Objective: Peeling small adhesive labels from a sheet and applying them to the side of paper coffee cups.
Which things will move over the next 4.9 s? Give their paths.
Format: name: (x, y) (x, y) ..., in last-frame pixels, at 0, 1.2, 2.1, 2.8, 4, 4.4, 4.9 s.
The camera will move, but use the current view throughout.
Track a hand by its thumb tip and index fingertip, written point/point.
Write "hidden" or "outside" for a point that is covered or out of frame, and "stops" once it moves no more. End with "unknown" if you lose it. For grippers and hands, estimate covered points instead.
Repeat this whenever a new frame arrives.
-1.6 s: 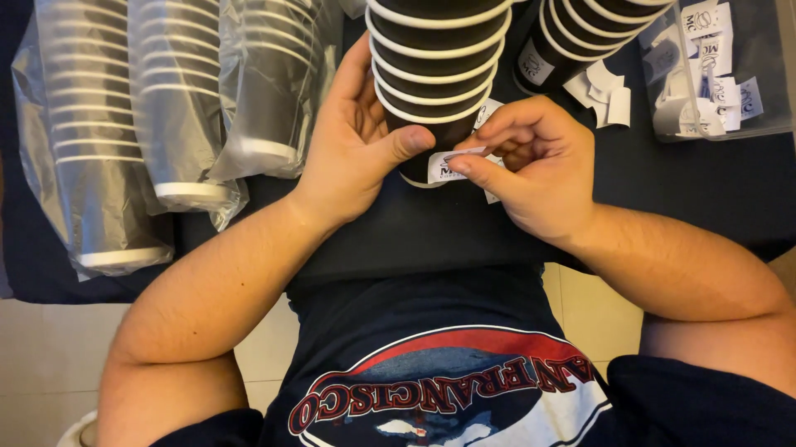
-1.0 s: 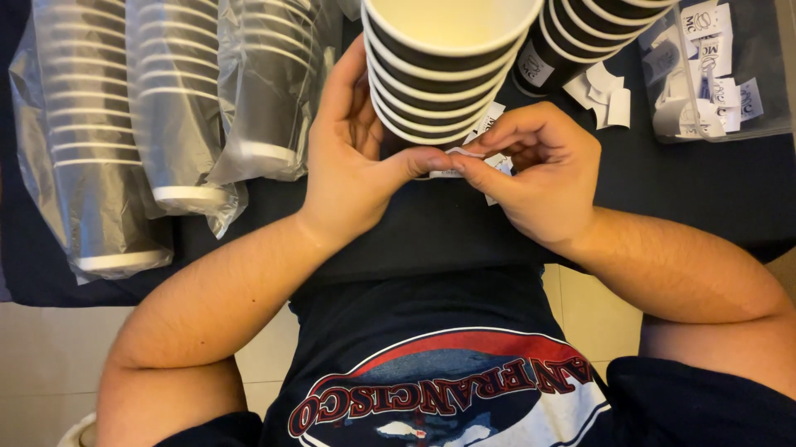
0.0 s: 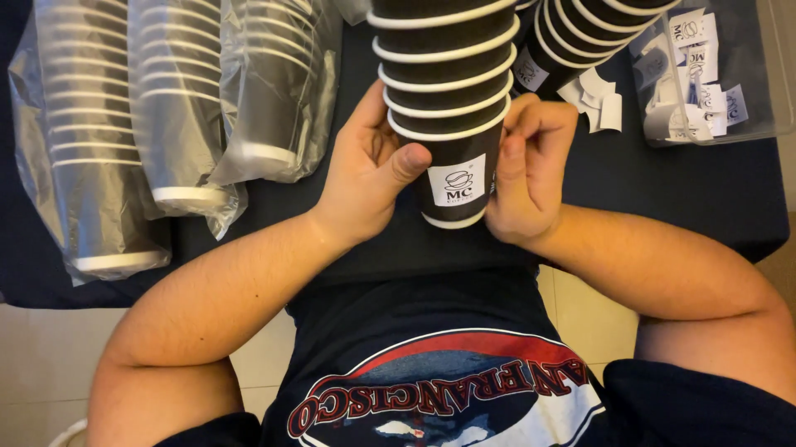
stack of black paper cups: (444, 68) (316, 68) (293, 58) (341, 56) (355, 60) stops
black paper cup: (453, 180) (442, 134) (443, 17) (452, 38) stops
black paper cup: (448, 127) (391, 106) (380, 84) (351, 128) (363, 121) stops
white MC logo label: (456, 181) hidden (435, 64) hidden hidden hidden hidden
white MC logo label: hidden hidden (497, 188) (497, 188) (493, 167) (531, 154) (471, 154)
white label backing paper: hidden hidden (474, 171) (492, 151) (579, 134) stops
left hand: (423, 152)/(425, 70) (368, 103)/(350, 69) (368, 107)/(301, 55) (394, 104)/(270, 11) (453, 239)/(449, 263) (489, 184)/(490, 169) (460, 152)/(455, 145)
right hand: (513, 140)/(520, 142) (425, 168)/(444, 77) (436, 85)/outside (487, 153)/(487, 147) (498, 183)/(502, 176) (493, 157)/(497, 146) (460, 161)/(470, 148)

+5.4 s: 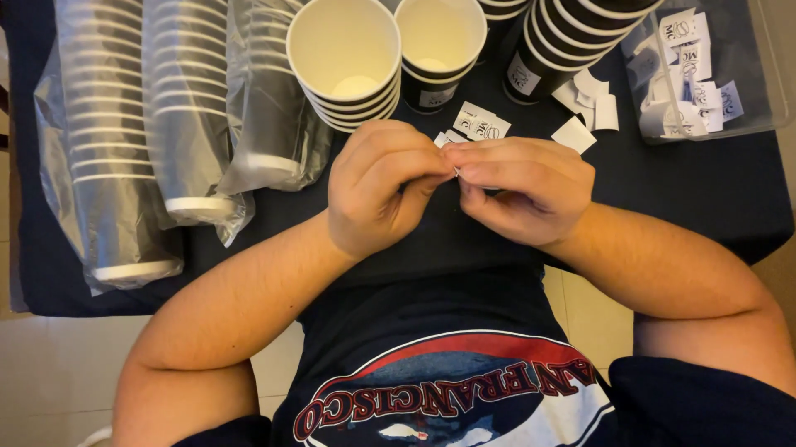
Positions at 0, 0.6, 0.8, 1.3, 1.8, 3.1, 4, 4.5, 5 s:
white MC logo label: (458, 171) (453, 183) (455, 184) (455, 194) stops
left hand: (453, 162)/(449, 163) (447, 163)/(448, 176) (444, 159)/(449, 177) (442, 172)/(447, 184) (426, 188)/(451, 183) (418, 182)/(448, 179) (440, 193)/(452, 180) (437, 196)/(451, 183) (443, 194)/(447, 180)
right hand: (455, 175)/(464, 175) (453, 192)/(459, 194) (456, 191)/(463, 194) (453, 203)/(456, 205) (456, 200)/(467, 203) (461, 211)/(464, 201) (463, 191)/(470, 194) (463, 189)/(471, 195) (461, 202)/(469, 195)

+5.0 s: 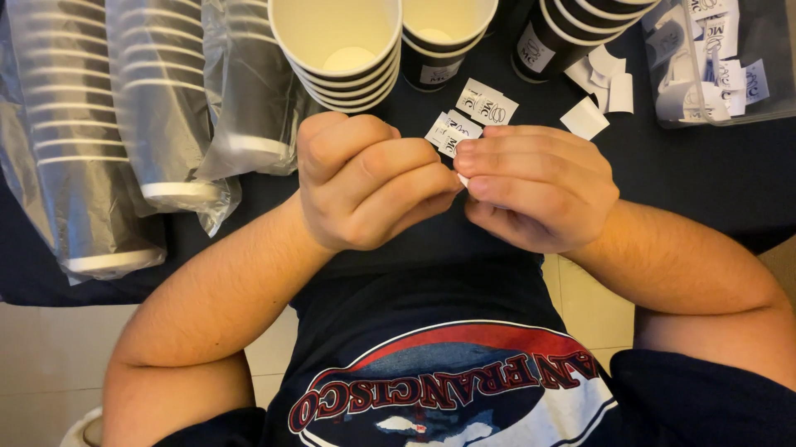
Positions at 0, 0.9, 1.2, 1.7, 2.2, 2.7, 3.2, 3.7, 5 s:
stack of black paper cups: (341, 58) (341, 58) (341, 58) (341, 58) (341, 58) (343, 39) (410, 68) (451, 67) (473, 84)
black paper cup: (354, 110) (354, 110) (354, 110) (354, 110) (354, 110) (359, 99) (419, 157) (441, 168) (459, 199)
white MC logo label: (464, 181) (480, 198) (466, 210) (598, 63) (548, 36) (548, 81) (508, 162) (467, 178) (468, 203)
white label backing paper: hidden hidden hidden (486, 182) (435, 244) stops
left hand: (449, 184)/(452, 167) (446, 175)/(440, 166) (452, 182)/(444, 163) (458, 196)/(449, 173) (370, 68)/outside (409, 73)/(344, 22) (361, 125)/(415, 59) (410, 153)/(425, 60) (432, 181)/(450, 92)
right hand: (466, 191)/(475, 183) (544, 169)/(483, 153) (462, 195)/(462, 170) (646, 46)/(659, 37) (599, 62)/(608, 51) (571, 73)/(608, 53) (509, 169)/(552, 126) (460, 195)/(508, 139) (505, 188)/(539, 155)

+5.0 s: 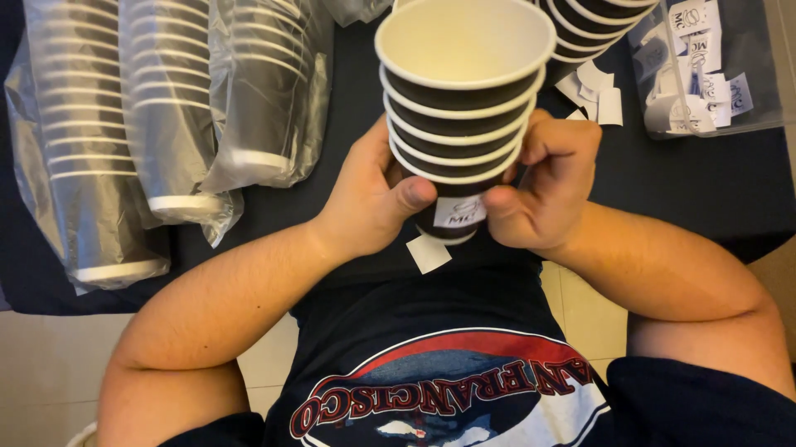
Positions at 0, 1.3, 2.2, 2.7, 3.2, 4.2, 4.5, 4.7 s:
stack of black paper cups: (460, 99) (529, 185) (581, 119) (549, 120) (506, 139) (363, 68) (362, 64) (341, 59)
black paper cup: (450, 207) (443, 241) (387, 25) (406, 24) (463, 20) stops
white MC logo label: (460, 211) (456, 264) hidden hidden hidden hidden hidden hidden
white label backing paper: (428, 253) (428, 253) (428, 253) (428, 253) (428, 253) (440, 255) (565, 129) (576, 151)
left hand: (424, 190)/(443, 106) (455, 278)/(484, 205) (425, 64)/outside (417, 57)/outside (399, 61)/outside (396, 163)/(291, 61) (396, 158)/(312, 46) (393, 144)/(283, 48)
right hand: (495, 196)/(528, 164) (514, 270)/(541, 60) (574, 193)/(680, 20) (529, 194)/(655, 17) (457, 222)/(596, 54) (453, 265)/(419, 240) (568, 167)/(573, 101) (573, 144)/(609, 81)

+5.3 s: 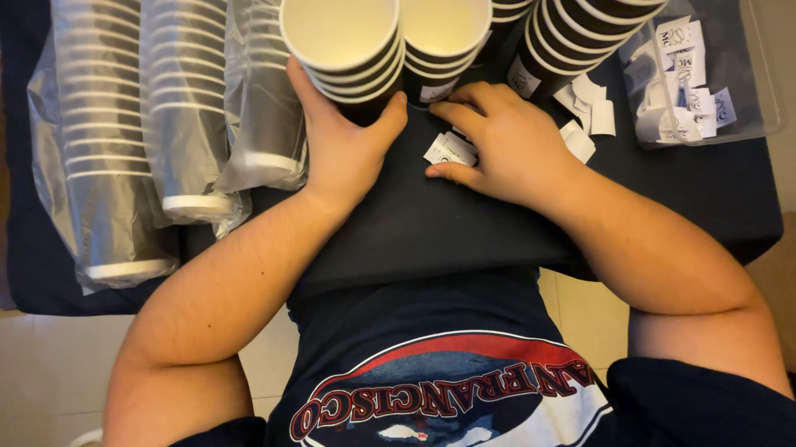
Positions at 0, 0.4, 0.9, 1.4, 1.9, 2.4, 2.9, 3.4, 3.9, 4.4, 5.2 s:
stack of black paper cups: (347, 56) (376, 62) (397, 61) stops
black paper cup: (442, 66) (439, 25) (447, 12) (447, 12) hidden hidden hidden hidden hidden hidden hidden
black paper cup: (444, 31) (441, 10) (412, 9) stops
black paper cup: (434, 91) (439, 45) hidden hidden hidden hidden hidden hidden hidden hidden hidden
white MC logo label: (497, 166) (497, 166) (496, 165) (499, 124) (476, 158) (479, 203) (479, 213) (469, 214) (451, 209) (470, 180) (464, 194)
left hand: (397, 95)/(316, 46) (403, 118)/(356, 51) (407, 121)/(312, 32) (453, 155)/(439, 164) (453, 148)/(448, 151) (458, 186)/(456, 179) (455, 202)/(458, 185) (452, 198)/(447, 183) (452, 174)/(454, 164) (439, 163)/(428, 163) (444, 173)/(436, 162)
right hand: (427, 173)/(434, 107) (412, 146)/(429, 65) (499, 185)/(502, 145) (479, 126)/(482, 120) (469, 158)/(460, 140) (468, 195)/(470, 180) (464, 200)/(470, 188) (458, 210)/(460, 189) (457, 197)/(459, 175) (515, 129)/(523, 131) (508, 156)/(495, 162)

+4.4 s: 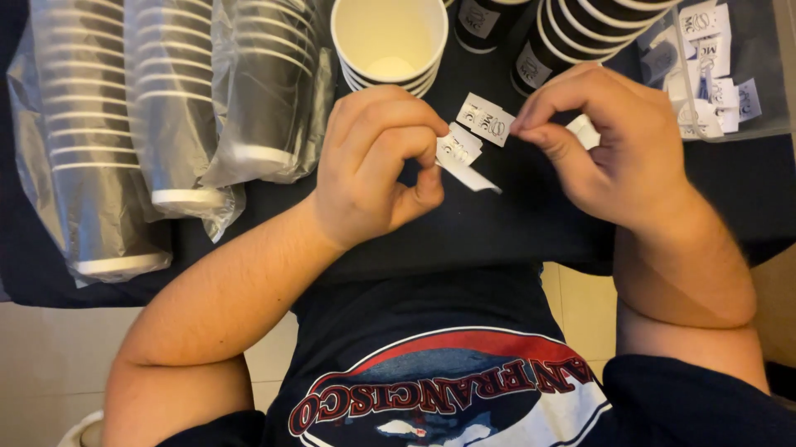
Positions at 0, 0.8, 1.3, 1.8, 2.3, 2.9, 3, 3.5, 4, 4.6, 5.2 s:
stack of black paper cups: (389, 46) (389, 46) (389, 46) (389, 46) (388, 47) (398, 95) (408, 91) (422, 102) (435, 100) (435, 93) (440, 98)
white MC logo label: (470, 178) (464, 193) (469, 172) (475, 158) (537, 69) (551, 101) (547, 114) (489, 160) (460, 167) stops
white label backing paper: hidden (477, 171) (604, 112) stops
left hand: (436, 160)/(426, 159) (441, 171)/(434, 158) (438, 154)/(430, 161) (456, 152)/(448, 148) (427, 92)/(357, 26) (376, 140)/(432, 60) (373, 134)/(428, 80) (414, 131)/(433, 67) (417, 117)/(432, 60) (430, 130)/(417, 44) (432, 137)/(425, 50)
right hand: (520, 123)/(529, 124) (512, 153)/(498, 159) (626, 101)/(633, 88) (475, 154)/(466, 152) (571, 75)/(550, 50) (577, 113)/(583, 87) (574, 118)/(579, 97) (502, 167)/(506, 101) (467, 173)/(478, 155) (454, 173)/(475, 161) (455, 174)/(485, 160)

